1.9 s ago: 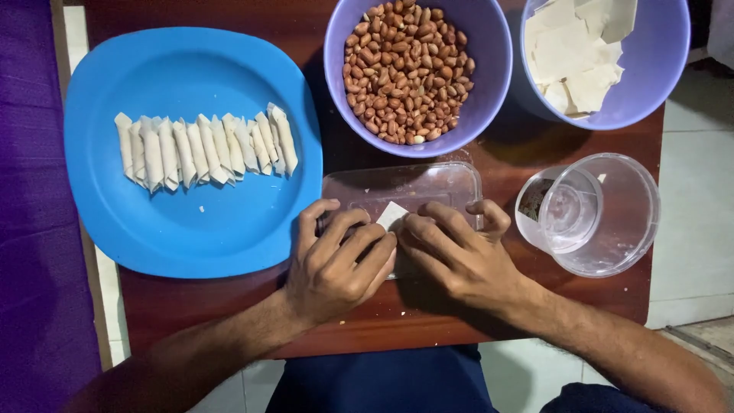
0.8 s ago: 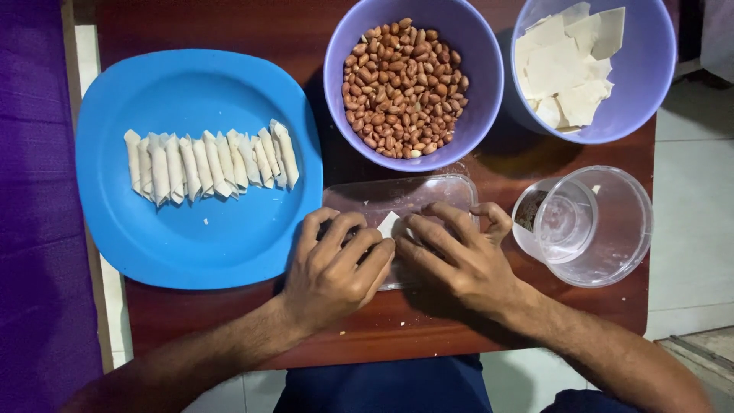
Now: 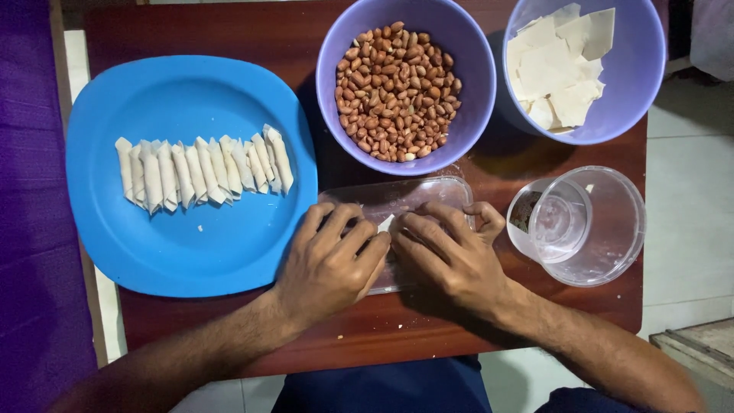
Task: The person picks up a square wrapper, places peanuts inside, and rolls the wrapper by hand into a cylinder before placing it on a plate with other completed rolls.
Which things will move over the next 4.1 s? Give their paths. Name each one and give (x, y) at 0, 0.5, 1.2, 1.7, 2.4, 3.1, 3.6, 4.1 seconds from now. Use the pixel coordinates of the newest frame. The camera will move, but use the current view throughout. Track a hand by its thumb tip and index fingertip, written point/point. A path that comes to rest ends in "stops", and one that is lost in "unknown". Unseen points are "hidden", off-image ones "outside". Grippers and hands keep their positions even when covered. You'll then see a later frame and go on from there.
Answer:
white pastry wrapper rolled around peanuts: (387, 227) (390, 223) (391, 220) (394, 218) (390, 227) (388, 228) (406, 236) (384, 227)
left hand: (385, 237)/(381, 241) (382, 235)/(385, 231) (383, 231)/(382, 232) (385, 227)/(386, 224) (373, 227)/(372, 228) (395, 264)/(387, 261) (411, 260)/(416, 250) (388, 240)/(393, 231)
right hand: (403, 246)/(395, 241) (406, 241)/(398, 236) (408, 233)/(400, 229) (404, 230)/(398, 227) (405, 235)/(404, 235) (397, 237)/(403, 242) (421, 258)/(427, 259) (409, 258)/(414, 238)

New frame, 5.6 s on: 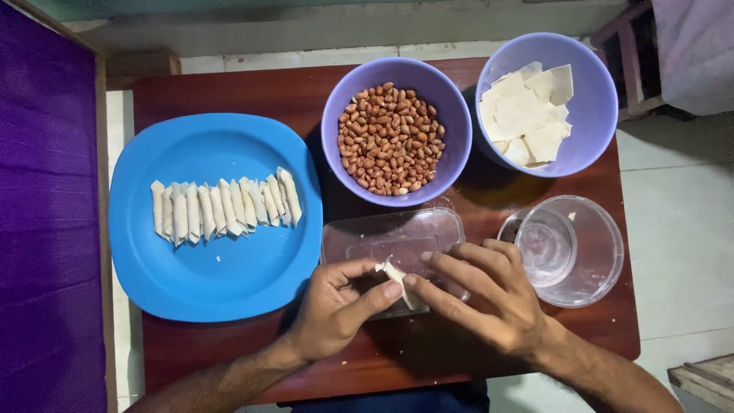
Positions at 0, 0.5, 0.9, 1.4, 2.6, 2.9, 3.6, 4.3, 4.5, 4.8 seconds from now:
left hand: (399, 287)/(411, 276) (402, 292)/(416, 280) (404, 291)/(413, 282) (406, 291)/(414, 287) (399, 283)/(401, 279) (400, 285)/(397, 283) (405, 299)/(399, 286) (405, 300)/(401, 285) stops
right hand: (432, 287)/(417, 276) (424, 297)/(420, 283) (426, 295)/(415, 277) (421, 292)/(412, 278) (423, 293)/(407, 266) (419, 288)/(403, 267) (420, 297)/(406, 272) (423, 292)/(409, 278) stops

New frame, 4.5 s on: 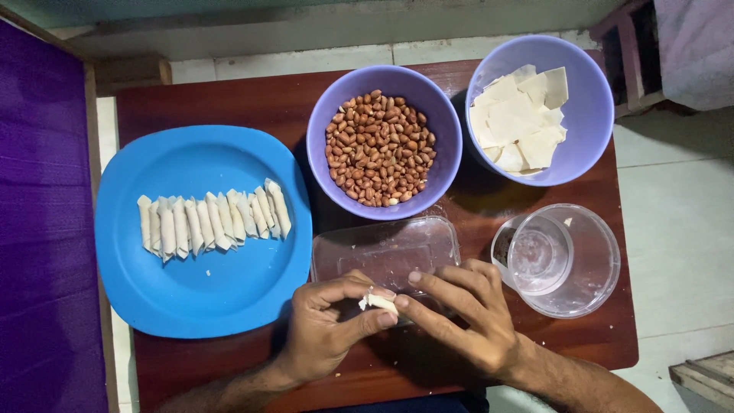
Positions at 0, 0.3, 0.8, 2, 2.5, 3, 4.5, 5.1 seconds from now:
right hand: (413, 314)/(403, 298) (411, 312)/(399, 297) (411, 311)/(398, 296) (535, 281)/(559, 246) (531, 296)/(525, 267) (405, 336)/(410, 316) (429, 304)/(389, 293) (404, 310)/(386, 294)

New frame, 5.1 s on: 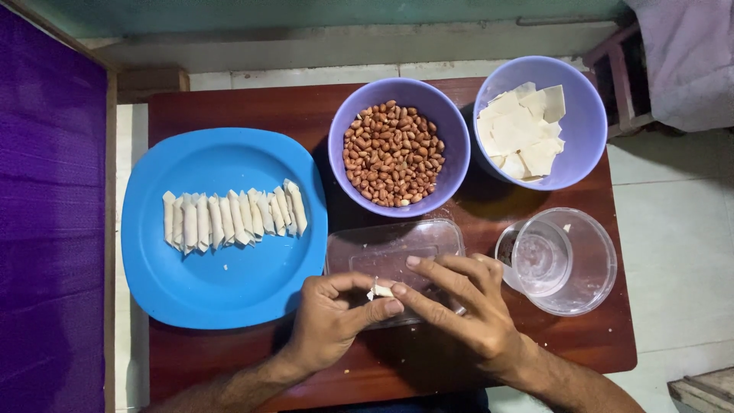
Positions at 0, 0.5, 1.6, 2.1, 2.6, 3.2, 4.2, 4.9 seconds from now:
white pastry wrapper rolled around peanuts: (390, 295) (393, 296) (412, 307) (411, 308) stops
left hand: (400, 306)/(397, 289) (402, 309)/(395, 293) (409, 312)/(407, 300) (408, 312)/(406, 308) (404, 314)/(413, 313) (402, 314)/(412, 312) (409, 310)/(403, 301) (408, 311)/(409, 301)
right hand: (416, 302)/(401, 285) (402, 302)/(403, 289) (415, 315)/(406, 298) (411, 315)/(412, 307) (408, 318)/(411, 310) (408, 320)/(409, 309) (412, 321)/(410, 304) (409, 321)/(414, 310)

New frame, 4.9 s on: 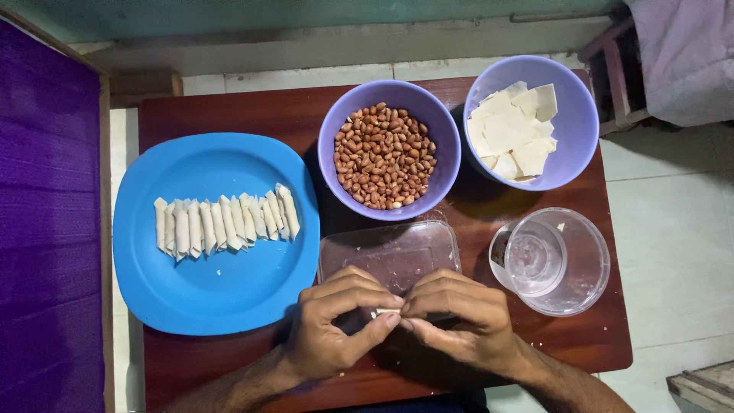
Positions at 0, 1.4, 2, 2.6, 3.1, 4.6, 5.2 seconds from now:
left hand: (399, 314)/(400, 304) (395, 328)/(395, 323) (394, 314)/(387, 314) (395, 315)/(388, 311) (397, 317)/(388, 316) (389, 321)/(401, 321) (398, 324)/(394, 310)
right hand: (400, 323)/(405, 312) (399, 330)/(400, 316) (399, 331)/(397, 313) (399, 327)/(398, 314) (398, 327)/(413, 309) (399, 336)/(410, 320) (405, 329)/(420, 320)

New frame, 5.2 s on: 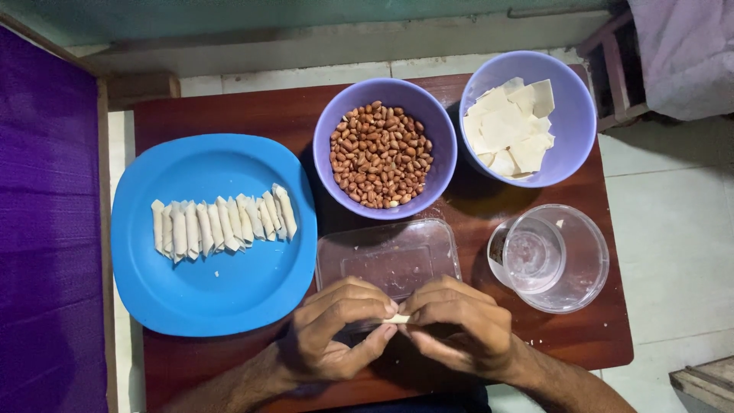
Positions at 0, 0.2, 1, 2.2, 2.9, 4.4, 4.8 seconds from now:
white pastry wrapper rolled around peanuts: (397, 319) (397, 317) (388, 310) (380, 300) (376, 300) (382, 297) (385, 296)
left hand: (395, 324)/(390, 309) (395, 319)/(388, 313) (386, 316)/(381, 295) (382, 311)/(366, 283) (382, 310)/(369, 284) (384, 304)/(369, 283) (387, 304)/(376, 286)
right hand: (402, 329)/(417, 319) (402, 330)/(408, 316) (400, 321)/(394, 312) (390, 325)/(394, 297) (382, 344)/(384, 294) (394, 312)/(390, 293) (394, 307)/(393, 294)

